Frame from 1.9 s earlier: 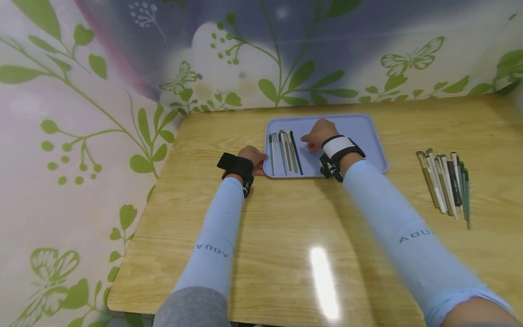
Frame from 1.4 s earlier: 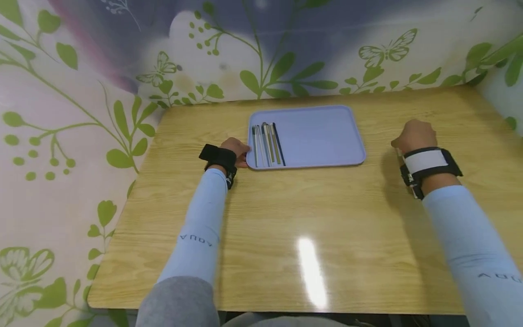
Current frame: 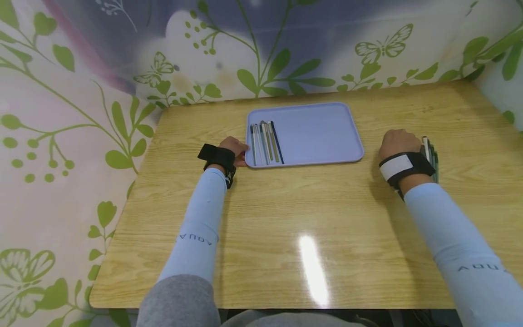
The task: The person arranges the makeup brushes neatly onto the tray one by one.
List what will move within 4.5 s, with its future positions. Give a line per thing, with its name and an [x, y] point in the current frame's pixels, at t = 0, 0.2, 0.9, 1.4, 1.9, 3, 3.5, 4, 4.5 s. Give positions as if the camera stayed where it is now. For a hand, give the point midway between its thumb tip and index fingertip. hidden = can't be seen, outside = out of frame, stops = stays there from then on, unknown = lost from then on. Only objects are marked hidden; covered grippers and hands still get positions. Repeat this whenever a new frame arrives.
olive fluffy makeup brush: hidden hidden [383, 135] [297, 123] [282, 139] [284, 143] stops
short white makeup brush: [393, 171] [393, 171] [393, 171] [393, 171] [393, 171] hidden [392, 160] [335, 111] [287, 134]
right hand: [385, 148] [384, 143] [376, 137] [294, 118] [278, 137] [368, 144] [387, 160] [331, 119] [287, 131]

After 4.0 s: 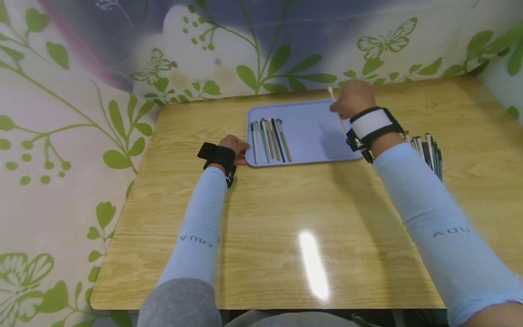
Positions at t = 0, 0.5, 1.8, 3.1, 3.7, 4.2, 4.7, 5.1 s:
short white makeup brush: [337, 108] [288, 132] [289, 142] stops
slim white makeup brush: hidden hidden hidden [378, 126] [293, 135] [293, 142] stops
right hand: [332, 117] [288, 129] [399, 144] [371, 139] [293, 135] [299, 135] [408, 138] [413, 154]

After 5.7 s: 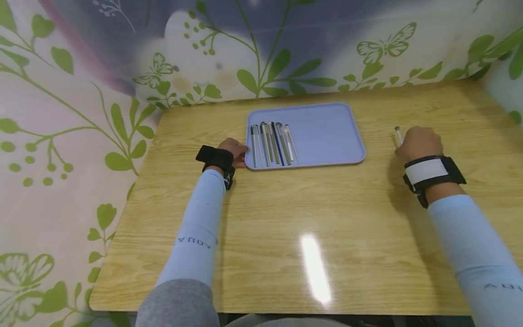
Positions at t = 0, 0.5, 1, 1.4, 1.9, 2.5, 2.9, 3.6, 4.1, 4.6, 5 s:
long pale gray makeup brush: [403, 148] [307, 131] [296, 143] stops
olive makeup brush: [421, 175] [421, 175] [421, 175] [421, 175] hidden hidden hidden [305, 133] [299, 142] stops
right hand: [394, 150] [306, 129] [294, 140] [303, 136] [408, 145] [417, 161] [405, 157] [303, 134] [297, 136] [331, 129] [414, 154]

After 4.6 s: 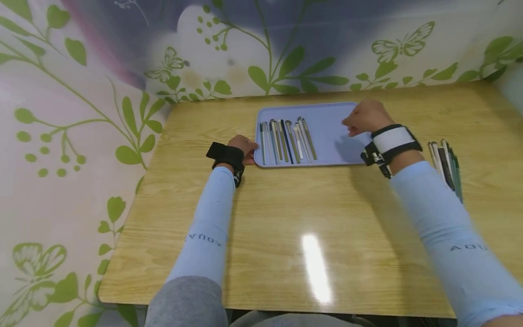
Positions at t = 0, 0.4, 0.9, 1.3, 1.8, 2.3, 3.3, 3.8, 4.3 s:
slim silver makeup brush: hidden hidden hidden hidden [360, 120] [314, 135] stops
long white makeup brush: [436, 164] [436, 164] [436, 164] [436, 164] [436, 164] [436, 164] [429, 159] [427, 157] [337, 134]
right hand: [343, 128] [428, 156] [431, 163] [425, 157] [356, 129] [315, 136] unknown

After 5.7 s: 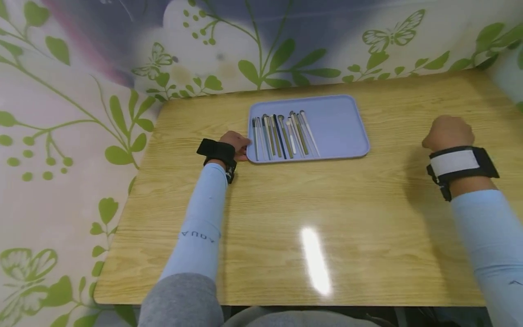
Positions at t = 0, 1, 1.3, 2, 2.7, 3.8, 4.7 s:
thick black makeup brush: hidden [407, 138] [325, 122] [314, 135] stops
white dark-tipped makeup brush: [447, 158] [447, 158] [447, 158] [447, 158] hidden [443, 146] [364, 112]
right hand: [419, 144] [397, 141] [323, 125] [310, 134] [432, 142] [441, 153] [361, 123]

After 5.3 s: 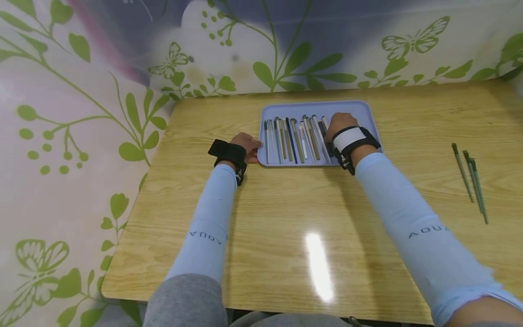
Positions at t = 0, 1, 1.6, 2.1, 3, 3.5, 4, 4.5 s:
green makeup brush: [463, 172] [463, 172] [463, 172] [463, 172] [460, 159] [408, 135] [335, 132] [338, 142]
right hand: [328, 139] [338, 139] [353, 138] [459, 163] [456, 163] [398, 145] [334, 137] [338, 141]

